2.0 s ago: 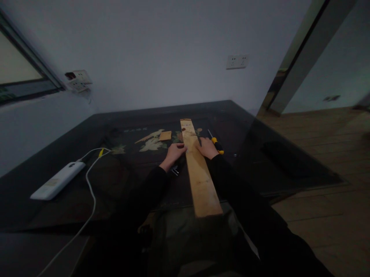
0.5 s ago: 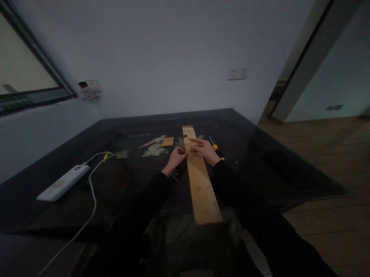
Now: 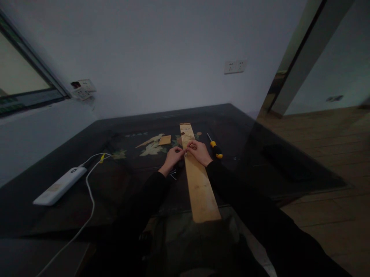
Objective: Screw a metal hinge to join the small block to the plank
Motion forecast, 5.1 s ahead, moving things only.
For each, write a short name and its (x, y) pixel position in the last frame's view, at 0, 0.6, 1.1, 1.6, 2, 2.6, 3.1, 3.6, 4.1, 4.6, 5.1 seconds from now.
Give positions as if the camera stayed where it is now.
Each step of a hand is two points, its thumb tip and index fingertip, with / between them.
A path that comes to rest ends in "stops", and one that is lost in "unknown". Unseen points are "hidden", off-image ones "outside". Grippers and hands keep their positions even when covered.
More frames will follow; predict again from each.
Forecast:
right hand: (188, 149)/(187, 147) (187, 149)/(186, 148) (188, 150)/(185, 149) (188, 149)/(186, 147) (187, 149)/(185, 147) (186, 149)/(182, 149) (186, 149)/(182, 148) (185, 148)/(183, 148) (185, 149)/(183, 148) (205, 143)/(206, 139) (212, 150)/(211, 140)

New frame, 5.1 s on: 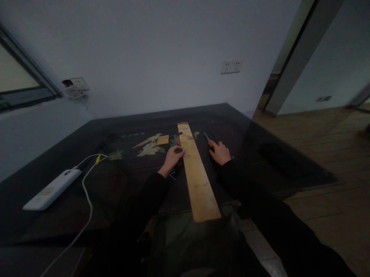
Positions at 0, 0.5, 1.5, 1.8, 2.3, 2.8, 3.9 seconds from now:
yellow and black screwdriver: (211, 144) (206, 123) (206, 135) (203, 134) (183, 127) (186, 127) (187, 128)
right hand: (210, 150)/(209, 140) (211, 128)/(216, 122) (213, 127)/(216, 125) (209, 126)/(213, 123) (184, 123)/(180, 111) (184, 115)/(184, 110) (185, 111)/(182, 108)

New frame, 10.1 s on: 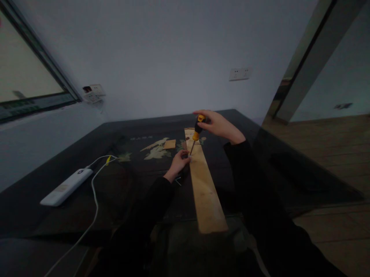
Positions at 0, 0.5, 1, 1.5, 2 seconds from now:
right hand: (197, 123)/(192, 116) (194, 126)/(194, 116) (189, 123)/(194, 117) (192, 121)/(197, 119) (197, 124)/(195, 120)

